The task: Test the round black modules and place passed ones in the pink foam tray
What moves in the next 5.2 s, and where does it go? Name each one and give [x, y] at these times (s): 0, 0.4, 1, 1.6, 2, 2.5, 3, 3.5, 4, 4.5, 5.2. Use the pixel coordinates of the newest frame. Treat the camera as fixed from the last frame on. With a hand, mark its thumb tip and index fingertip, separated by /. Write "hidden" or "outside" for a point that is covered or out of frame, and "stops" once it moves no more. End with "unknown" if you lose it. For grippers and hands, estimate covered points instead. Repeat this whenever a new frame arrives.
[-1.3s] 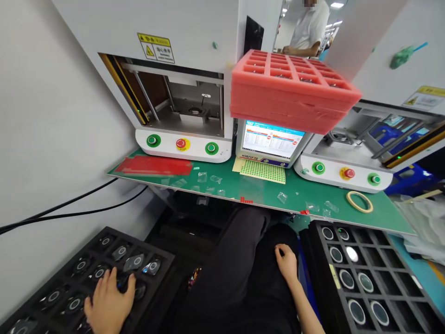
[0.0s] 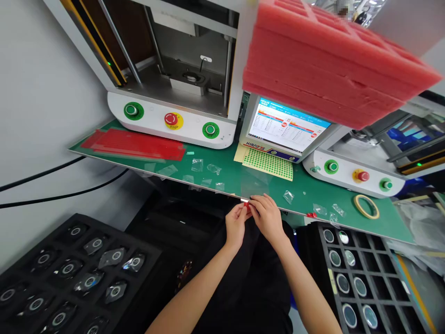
round black module: hidden hidden hidden outside outside outside [81, 315] outside outside [262, 320] [261, 313]
small red sticker: [247, 205] [249, 207] [249, 206] hidden hidden hidden [190, 283] [268, 264] [272, 303] [261, 328] [262, 326]
left hand: [249, 205]/[250, 205] [249, 205]/[250, 205] [248, 204]/[251, 205] [243, 209]/[247, 209] outside unknown
right hand: [251, 204]/[247, 202] [250, 204]/[246, 204] [251, 202]/[250, 204] [257, 214]/[256, 214] [200, 253]/[198, 256] [201, 257]/[200, 258] [199, 269]/[196, 274] [254, 307]/[265, 264] [269, 302]/[273, 308] [260, 326]/outside [260, 326]/outside

